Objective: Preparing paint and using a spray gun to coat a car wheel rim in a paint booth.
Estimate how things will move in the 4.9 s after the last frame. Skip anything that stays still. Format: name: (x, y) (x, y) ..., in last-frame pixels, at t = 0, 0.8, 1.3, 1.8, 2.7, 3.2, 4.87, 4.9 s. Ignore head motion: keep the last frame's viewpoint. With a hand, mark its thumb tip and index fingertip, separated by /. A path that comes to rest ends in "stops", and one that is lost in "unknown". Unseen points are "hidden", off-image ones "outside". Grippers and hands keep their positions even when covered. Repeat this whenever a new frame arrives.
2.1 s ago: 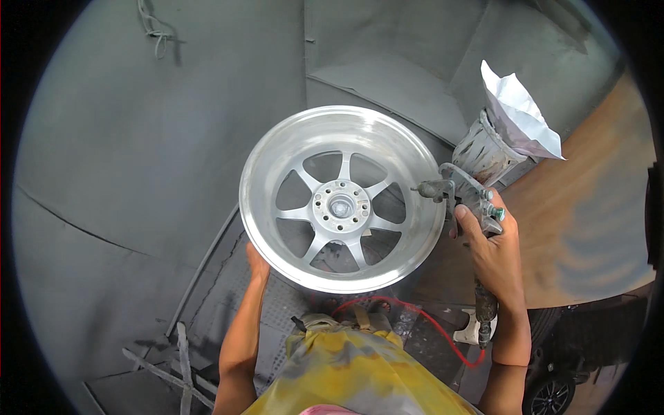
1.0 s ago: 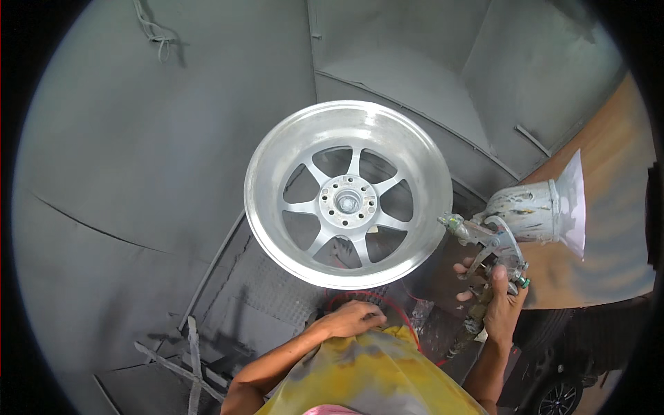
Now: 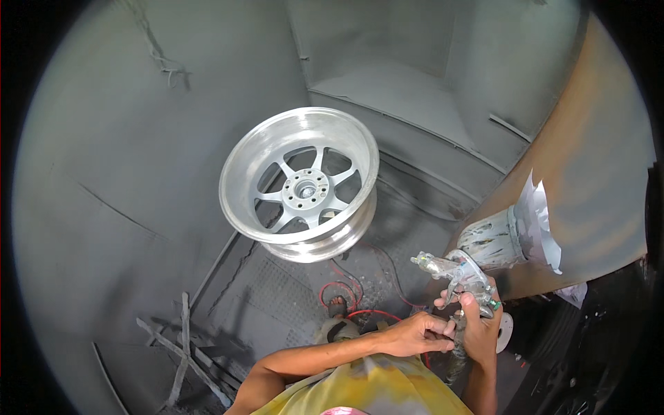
silver alloy wheel rim: (301, 186) (301, 186) (341, 208) (343, 212) (341, 210) (338, 213) (333, 215) (332, 215)
spray gun with paper-topped paint cup: (473, 275) (468, 269) (503, 266) (553, 230) (555, 259) (535, 253) (546, 244) (543, 240)
left hand: (452, 347)/(447, 346) (417, 342)/(415, 332) (276, 286)/(286, 285) (280, 287)/(287, 283) (286, 290)/(297, 290) (296, 301)/(308, 296) (313, 309)/(321, 312) (316, 312)/(324, 314)
right hand: (465, 293)/(464, 275) (469, 303)/(451, 272) (505, 287)/(491, 263) (555, 261)/(535, 233) (562, 300)/(545, 263) (541, 291)/(525, 263) (546, 294)/(522, 251) (540, 295)/(519, 253)

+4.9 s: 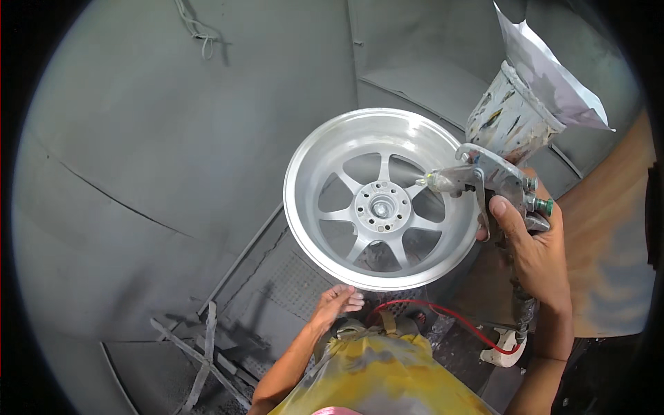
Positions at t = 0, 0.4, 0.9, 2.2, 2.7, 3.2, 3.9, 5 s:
spray gun with paper-topped paint cup: (496, 178) (457, 224) (515, 234) (475, 221) (507, 313) (487, 348) (498, 345) (570, 274)
left hand: (350, 287)/(356, 292) (407, 329)/(411, 328) (507, 348)/(512, 333) (457, 321)/(462, 319) (469, 295)/(466, 285) (485, 328)/(458, 335) (498, 344)/(480, 336) (335, 283)/(335, 289)
right hand: (496, 197)/(489, 190) (460, 240)/(456, 232) (513, 263)/(508, 236) (472, 245)/(466, 231) (491, 339)/(501, 313) (473, 371)/(487, 349) (483, 361)/(491, 349) (559, 298)/(565, 287)

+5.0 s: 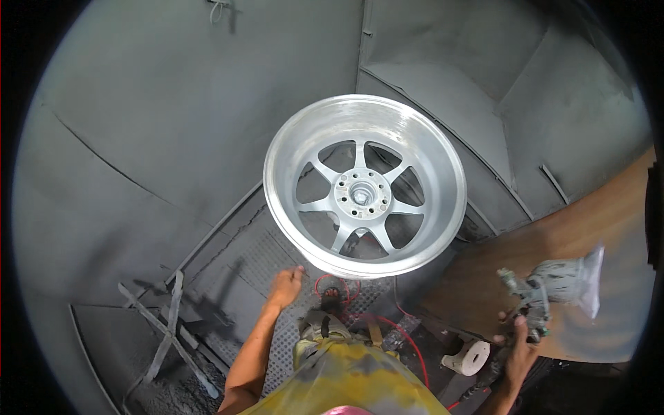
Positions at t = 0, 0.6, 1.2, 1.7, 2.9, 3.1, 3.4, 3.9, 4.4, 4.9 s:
silver alloy wheel rim: (363, 189) (365, 188) (361, 186) (362, 184) (370, 182) (369, 183) (369, 184) (366, 180) (363, 179) (376, 182)
spray gun with paper-topped paint cup: (534, 296) (494, 243) (503, 166) (484, 182) (479, 193) (485, 200) (485, 188) (485, 199) (493, 184) (477, 209)
left hand: (301, 267)/(301, 273) (293, 246)/(296, 248) (289, 236)/(297, 239) (290, 237)/(297, 241) (307, 259)/(314, 260) (301, 254)/(308, 256) (295, 243)/(302, 245) (297, 238)/(302, 242) (323, 272)/(329, 274) (331, 276)/(336, 276)
right hand: (521, 316)/(528, 306) (486, 268)/(495, 246) (491, 186)/(499, 170) (478, 212)/(488, 193) (472, 219)/(478, 200) (479, 221)/(486, 201) (480, 210)/(485, 194) (484, 222)/(491, 199) (487, 208)/(495, 191) (472, 232)/(476, 214)

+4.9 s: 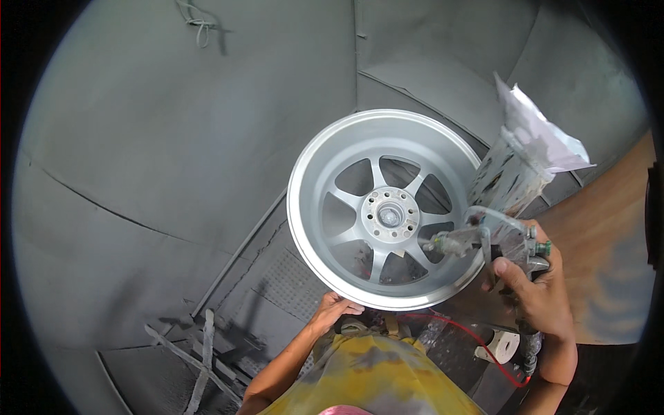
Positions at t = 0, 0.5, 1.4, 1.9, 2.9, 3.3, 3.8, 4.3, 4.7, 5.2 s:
spray gun with paper-topped paint cup: (500, 236) (499, 244) (515, 261) (486, 220) (586, 141) (625, 224) (619, 270) (577, 231) (570, 157) (559, 147)
left hand: (354, 295)/(360, 294) (331, 285)/(338, 283) (316, 260)/(318, 256) (340, 283)/(348, 281) (337, 281)/(344, 278) (372, 303)/(378, 299) (362, 322)/(366, 322) (359, 309)/(362, 309) (349, 289)/(353, 287) (382, 296)/(390, 295)
right hand: (497, 263)/(499, 238) (491, 272)/(497, 242) (506, 291)/(516, 251) (476, 258)/(484, 219) (582, 161)/(571, 130) (623, 242)/(623, 211) (614, 296)/(624, 250) (580, 267)/(581, 204) (578, 190)/(575, 168) (567, 168)/(564, 163)

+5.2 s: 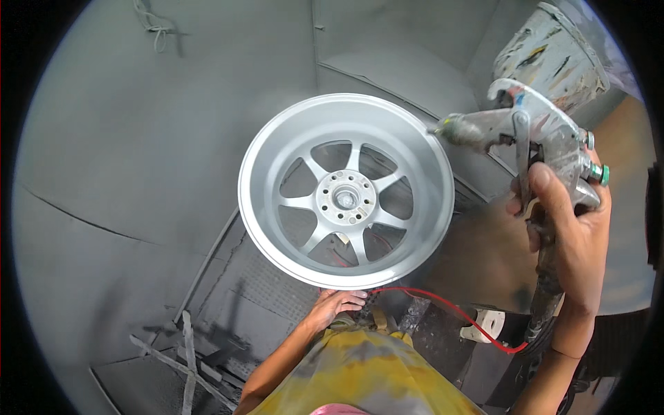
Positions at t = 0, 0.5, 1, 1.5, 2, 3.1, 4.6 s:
silver alloy wheel rim: (347, 194) (342, 199) (332, 187) (324, 185) (317, 186) (312, 182) (322, 190)
spray gun with paper-topped paint cup: (531, 133) (572, 277) (489, 335) (465, 339) (455, 341) (476, 339) (489, 362)
left hand: (350, 291)/(359, 288) (370, 284)/(378, 282) (287, 264)/(295, 264) (196, 189)/(210, 202) (208, 143)/(207, 171) (215, 141)/(201, 163) (224, 175)/(208, 211)
right hand: (541, 160)/(539, 151) (563, 299)/(568, 278) (476, 349)/(488, 329) (449, 356)/(465, 334) (441, 360)/(456, 337) (460, 353)/(476, 332) (476, 380)/(487, 360)

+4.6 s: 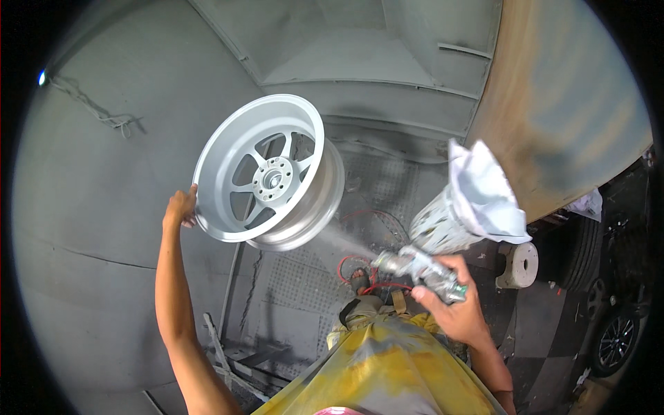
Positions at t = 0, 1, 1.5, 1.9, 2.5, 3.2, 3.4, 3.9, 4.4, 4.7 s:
silver alloy wheel rim: (270, 174) (267, 184) (271, 177) (275, 171) (272, 179) (275, 180) (273, 180) (268, 182) (249, 180) (249, 180)
spray gun with paper-topped paint cup: (430, 268) (440, 243) (430, 281) (494, 237) (448, 274) (403, 310) (427, 307) (416, 305) (437, 284) (461, 243)
left hand: (194, 182)/(192, 210) (229, 104)/(216, 117) (230, 94)/(216, 111) (219, 95)/(208, 116) (236, 98)/(221, 112) (262, 87)/(247, 92) (269, 83)/(255, 90) (294, 72)/(279, 83) (310, 83)/(292, 101) (358, 327)/(354, 325)
right hand: (417, 292)/(429, 266) (411, 268)/(431, 244) (424, 301)/(441, 273) (471, 259)/(494, 237) (425, 301)/(448, 272) (372, 339)/(402, 306) (392, 328)/(432, 303) (387, 325)/(417, 300) (425, 309)/(442, 281) (455, 266)/(460, 242)

